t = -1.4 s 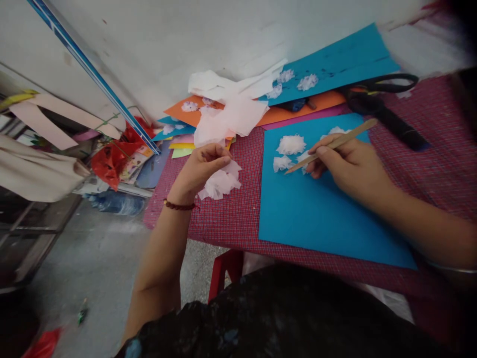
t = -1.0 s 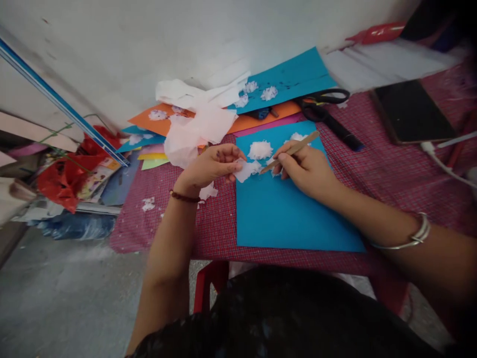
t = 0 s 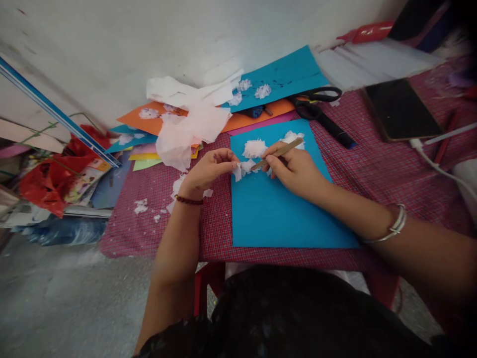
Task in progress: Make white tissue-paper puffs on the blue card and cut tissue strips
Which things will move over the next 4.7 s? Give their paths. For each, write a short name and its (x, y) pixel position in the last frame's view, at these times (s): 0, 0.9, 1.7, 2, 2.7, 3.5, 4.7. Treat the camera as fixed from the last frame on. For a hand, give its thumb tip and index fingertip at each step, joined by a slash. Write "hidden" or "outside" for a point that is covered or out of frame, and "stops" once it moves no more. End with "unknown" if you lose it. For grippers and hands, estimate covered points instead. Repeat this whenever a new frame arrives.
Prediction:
flat wooden stick: (278, 153) (281, 147) (275, 149) (277, 147) (278, 146) (272, 159) (301, 140)
small white tissue strip: (238, 172) (248, 162) (241, 164) (251, 168) (252, 171) (248, 166) hidden
left hand: (240, 166)/(237, 167) (247, 156)/(240, 158) (237, 160)/(232, 160) (250, 168)/(244, 169) (251, 165)/(246, 169) (245, 151)/(241, 163) (237, 159)/(232, 168)
right hand: (265, 158)/(263, 163) (266, 152)/(265, 157) (266, 151)/(263, 155) (268, 149)/(265, 154) (266, 147)/(266, 152) (263, 161)/(259, 164) (293, 137)/(290, 146)

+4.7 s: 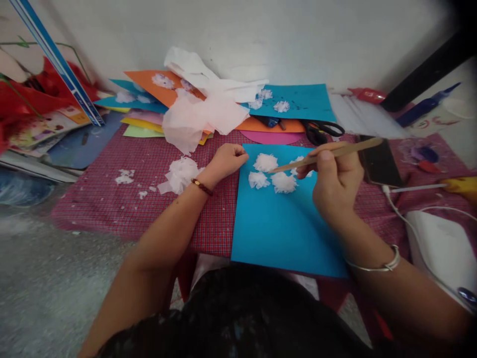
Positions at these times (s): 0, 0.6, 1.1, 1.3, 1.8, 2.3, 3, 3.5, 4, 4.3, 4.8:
flat wooden stick: (326, 156) (293, 169) (305, 164) (298, 174) (295, 172) (296, 176) (293, 176) (293, 181) (281, 198) (280, 203) (308, 169)
small white tissue strip: hidden (201, 179) (234, 140) (264, 139) (248, 184) (249, 192) (257, 185) (259, 185) (259, 180) hidden hidden
left hand: (247, 158)/(242, 164) (199, 184)/(211, 179) (234, 142)/(227, 142) (261, 137)/(257, 136) (248, 182)/(246, 182) (250, 192)/(245, 190) (256, 184)/(254, 182) (255, 182)/(255, 181) (255, 172)/(254, 171) (250, 174)/(254, 171) (215, 126)/(216, 128)
right hand: (321, 151)/(313, 158) (284, 164)/(280, 172) (292, 160)/(288, 173) (287, 170)/(284, 180) (284, 171)/(280, 180) (287, 172)/(283, 183) (286, 174)/(280, 181) (284, 180)/(277, 186) (272, 194)/(266, 197) (273, 198)/(265, 202) (299, 166)/(296, 169)

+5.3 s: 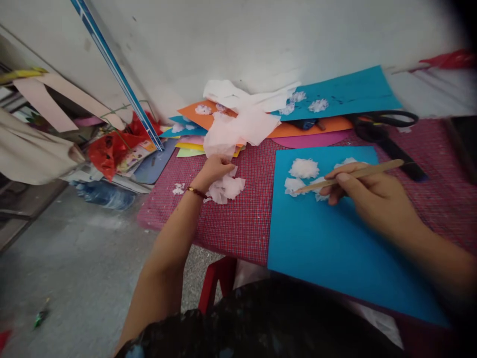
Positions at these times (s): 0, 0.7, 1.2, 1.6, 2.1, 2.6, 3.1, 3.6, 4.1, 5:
flat wooden stick: (349, 177) (347, 176) (343, 174) (342, 172) (349, 169) (364, 169) (353, 177) (343, 181) (325, 203) (364, 167)
small white tissue strip: hidden (278, 167) (281, 177) (281, 189) (299, 184) (297, 184) (296, 185) (297, 182) hidden hidden
left hand: (235, 168)/(228, 172) (281, 164)/(275, 163) (283, 175)/(280, 174) (285, 188)/(284, 189) (296, 186)/(295, 188) (299, 185)/(294, 185) (300, 183)/(300, 184) (296, 173)/(300, 175) (280, 171)/(289, 167) (228, 171)/(227, 174)
right hand: (338, 173)/(331, 186) (329, 172)/(334, 182) (325, 172)/(326, 180) (330, 168)/(327, 173) (335, 164)/(333, 172) (344, 163)/(342, 173) (333, 173)/(330, 181) (328, 180)/(322, 187) (315, 197)/(308, 201) (348, 165)/(341, 171)

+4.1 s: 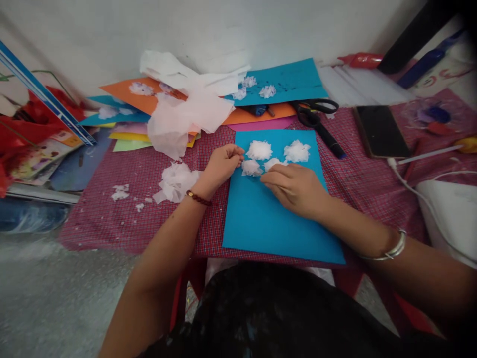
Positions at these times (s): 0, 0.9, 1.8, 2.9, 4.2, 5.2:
flat wooden stick: (276, 186) (302, 150) (302, 150) (290, 153) (290, 151) (294, 154)
small white tissue strip: hidden hidden (245, 146) (241, 172) (242, 171) (257, 173)
left hand: (236, 160)/(244, 155) (181, 164)/(180, 168) (245, 146)/(245, 134) (241, 163)/(238, 160) (241, 165)/(239, 167) (257, 163)/(252, 169)
right hand: (267, 182)/(262, 187) (290, 149)/(286, 155) (290, 144)/(290, 153) (278, 148)/(279, 158) (280, 144)/(281, 154) (281, 150)/(281, 162)

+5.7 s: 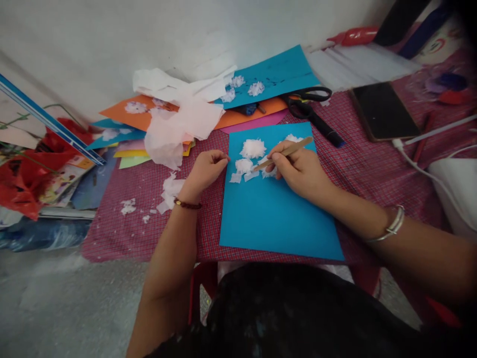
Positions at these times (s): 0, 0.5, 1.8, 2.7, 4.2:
flat wooden stick: (282, 154) (279, 156) (277, 154) (270, 170) (289, 151)
small white tissue strip: (236, 177) (236, 177) (242, 172) (245, 172) hidden
right hand: (270, 154)/(269, 163) (268, 154)/(266, 162) (267, 152)/(265, 163) (263, 173)/(254, 174) (277, 150)/(273, 161)

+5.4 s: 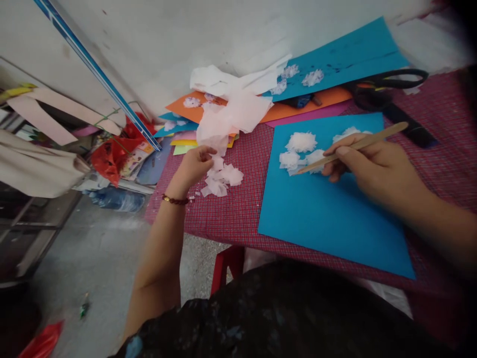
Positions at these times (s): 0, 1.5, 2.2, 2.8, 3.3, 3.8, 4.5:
small white tissue strip: hidden hidden (253, 170) (258, 177) (258, 157) (283, 141) (283, 163)
left hand: (212, 163)/(218, 157) (259, 161)/(256, 176) (246, 184)/(260, 174) (257, 180)/(255, 179) (254, 159)/(246, 172) (283, 145)/(275, 144) (278, 165)/(276, 166)

